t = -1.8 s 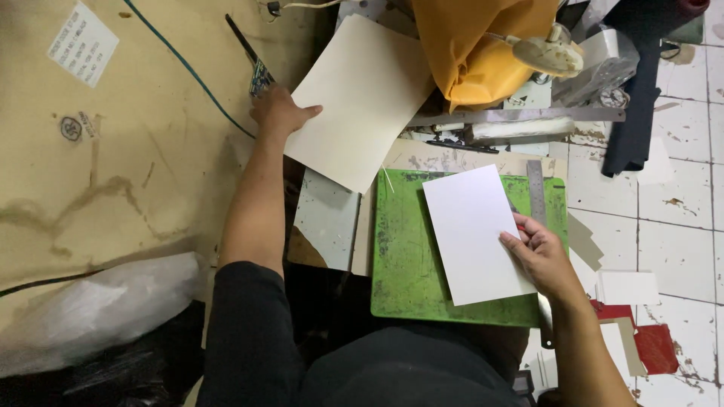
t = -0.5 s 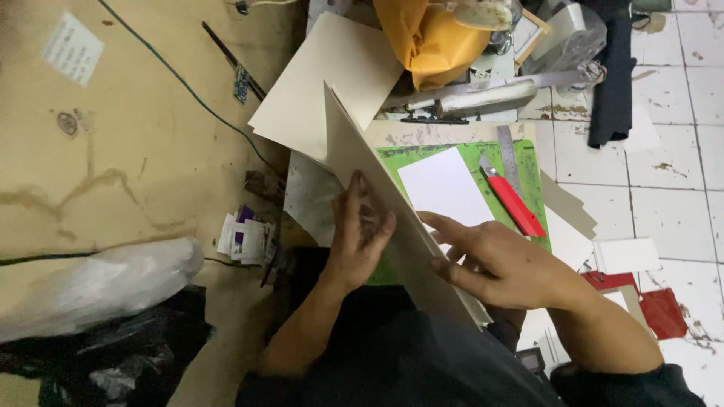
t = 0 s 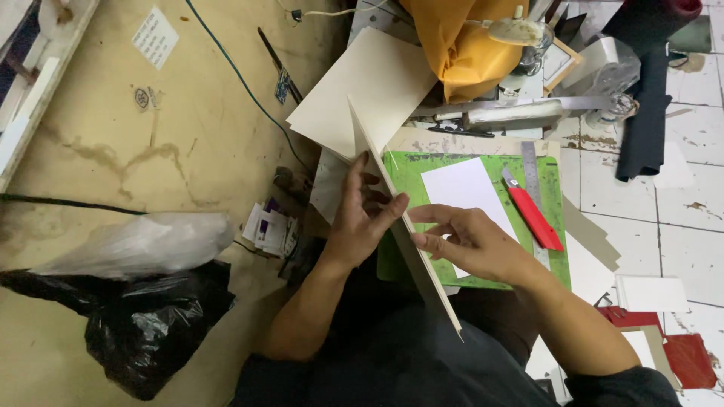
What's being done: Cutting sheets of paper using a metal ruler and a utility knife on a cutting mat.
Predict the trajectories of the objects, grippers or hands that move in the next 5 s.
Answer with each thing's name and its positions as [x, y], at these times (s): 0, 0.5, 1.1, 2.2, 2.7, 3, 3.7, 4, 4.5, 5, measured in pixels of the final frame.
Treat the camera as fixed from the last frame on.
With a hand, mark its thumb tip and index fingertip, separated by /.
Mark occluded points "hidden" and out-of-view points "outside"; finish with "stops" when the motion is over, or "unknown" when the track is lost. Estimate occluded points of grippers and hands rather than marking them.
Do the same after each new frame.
stack of large off-white sheets: [404, 222] [406, 218] [417, 215] stops
right hand: [419, 240]/[408, 218] [429, 236]/[416, 219] [452, 222]/[428, 185] [430, 242]/[420, 226] [437, 227]/[418, 226] [426, 247]/[416, 232] [432, 238]/[418, 224] [446, 233]/[436, 207] [421, 249]/[411, 234] [428, 243]/[418, 230]

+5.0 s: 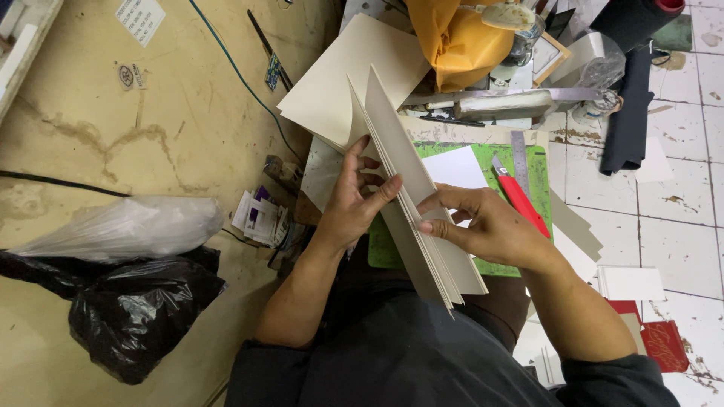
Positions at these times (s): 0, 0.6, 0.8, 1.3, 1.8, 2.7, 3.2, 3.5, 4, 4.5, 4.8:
small white paper template: [457, 173] [457, 173] [457, 173] hidden hidden [426, 183] [406, 209] [454, 212] [456, 238] [472, 250] [426, 201]
stack of large off-white sheets: [411, 194] [410, 193] [421, 193] [467, 185] [499, 207] [522, 215] [483, 157] [487, 165] [477, 204] [505, 191] [428, 136]
thin stack of cream sheets: hidden hidden [394, 219] [351, 95] [362, 84] [407, 56] stops
left hand: [401, 179]/[365, 137] [399, 177]/[362, 134] [390, 180]/[366, 136] [363, 129]/[367, 77] [404, 119]/[403, 108] [404, 167]/[398, 167] [347, 196]/[344, 192] [388, 197]/[381, 199] [327, 192]/[317, 192] [394, 176]/[386, 154] [368, 178]/[362, 156]
right hand: [424, 225]/[414, 213] [422, 226]/[415, 207] [434, 218]/[423, 201] [501, 187]/[493, 157] [548, 216]/[538, 207] [577, 230]/[578, 202] [528, 192]/[540, 163] [539, 207]/[548, 184] [520, 238]/[538, 214] [551, 254]/[574, 220] [485, 200]/[504, 170]

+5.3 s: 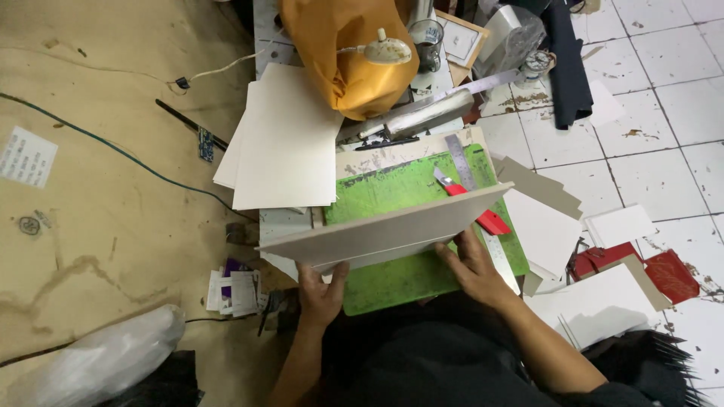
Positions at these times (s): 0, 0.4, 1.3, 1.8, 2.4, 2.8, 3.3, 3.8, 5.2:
small white paper template: [385, 254] [386, 255] [391, 252] [359, 278] [365, 262] [376, 248] [376, 230] [376, 231] [370, 231]
stack of large off-white sheets: [385, 232] [377, 218] [384, 239] [370, 207] [404, 209] [420, 205] [425, 209] [422, 212] [413, 205]
red utility knife: [473, 206] [473, 206] [473, 206] [473, 206] [503, 209] [547, 249] [595, 258] [547, 249] [502, 202]
metal ruler: [481, 209] [481, 209] [481, 209] [481, 209] [481, 209] [501, 231] [502, 189] [460, 200] [437, 213]
left hand: [344, 267]/[319, 241] [340, 268]/[321, 246] [337, 268]/[335, 265] [312, 247]/[313, 239] [345, 224]/[348, 215] [362, 211]/[376, 199] [374, 190]/[374, 186] [366, 201]/[357, 171] [355, 272]/[342, 254]
right hand: [440, 250]/[442, 208] [439, 245]/[440, 208] [451, 250]/[445, 236] [431, 267]/[419, 264] [514, 228]/[522, 218] [524, 268]/[546, 251] [566, 267]/[575, 260] [528, 273]/[535, 266] [506, 216]/[514, 215]

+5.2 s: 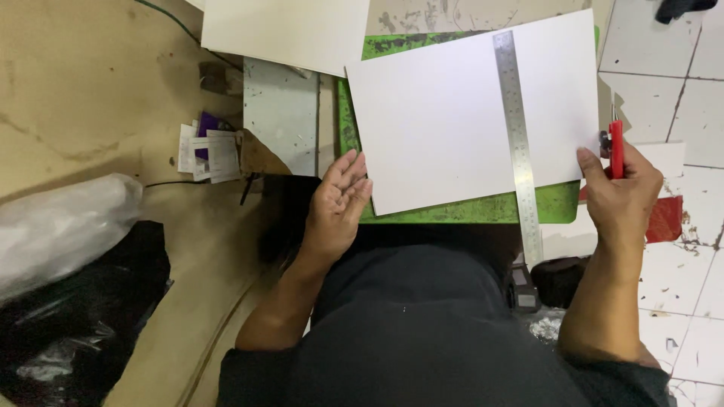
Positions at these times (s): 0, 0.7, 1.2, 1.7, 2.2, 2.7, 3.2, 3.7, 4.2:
thin stack of cream sheets: [288, 25] [265, 2] [274, 17] stops
red utility knife: [617, 147] [617, 147] [621, 155] [616, 160] [445, 211] [443, 212] [442, 211] [618, 166] [607, 175]
left hand: [369, 185]/[355, 153] [300, 51]/[303, 54] [353, 159]/[343, 134] [351, 129]/[334, 98] [424, 65]/[419, 33] [425, 67]/[421, 37] [427, 68]/[422, 30] [348, 203]/[345, 176] [355, 214]/[354, 187]
right hand: [583, 151]/[592, 151] [586, 153]/[601, 138] [588, 158]/[601, 146] [583, 153]/[609, 147] [460, 192]/[452, 183] [464, 193]/[452, 186] [464, 193]/[451, 186] [605, 166]/[609, 158] [588, 174]/[590, 187]

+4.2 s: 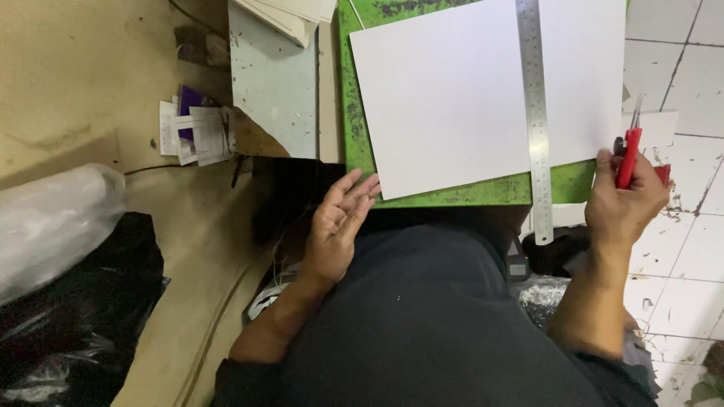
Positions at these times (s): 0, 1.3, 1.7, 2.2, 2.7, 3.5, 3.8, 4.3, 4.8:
red utility knife: [629, 153] [522, 165] [518, 167] [527, 166] [482, 137] [464, 137] [464, 137] [564, 181] [555, 211]
metal ruler: [536, 119] [536, 119] [536, 119] [536, 119] [536, 119] [536, 119] [536, 119] [543, 113] [549, 104]
left hand: [366, 202]/[362, 171] [369, 200]/[364, 169] [372, 203]/[367, 171] [360, 188]/[350, 154] [348, 72]/[331, 43] [378, 68]/[348, 22] [423, 78]/[421, 35] [432, 109]/[429, 41] [443, 132]/[447, 28]
right hand: [606, 151]/[606, 164] [493, 173]/[491, 163] [488, 174]/[487, 164] [499, 173]/[499, 162] [466, 147]/[487, 117] [464, 151]/[470, 119] [473, 163]/[470, 117] [528, 186]/[566, 189] [530, 215]/[553, 193]

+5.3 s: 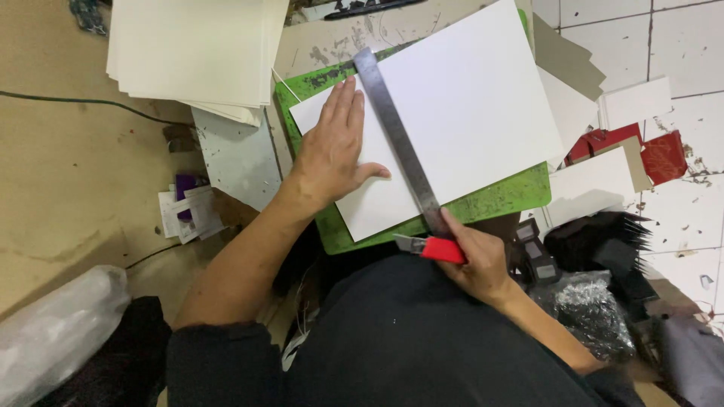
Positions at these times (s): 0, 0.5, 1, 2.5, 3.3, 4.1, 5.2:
red utility knife: [439, 249] [421, 235] [418, 235] [424, 247] [424, 247] [423, 246] [424, 124]
left hand: [393, 176]/[357, 91] [392, 179]/[368, 89] [390, 180]/[370, 87] [391, 174]/[365, 86] [391, 175]/[365, 87] [391, 173]/[365, 86] [407, 189]/[372, 96]
right hand: [435, 253]/[447, 213] [424, 242]/[429, 204] [423, 238]/[427, 204] [430, 250]/[435, 212] [430, 251]/[436, 213] [431, 250]/[434, 213] [436, 162]/[435, 118]

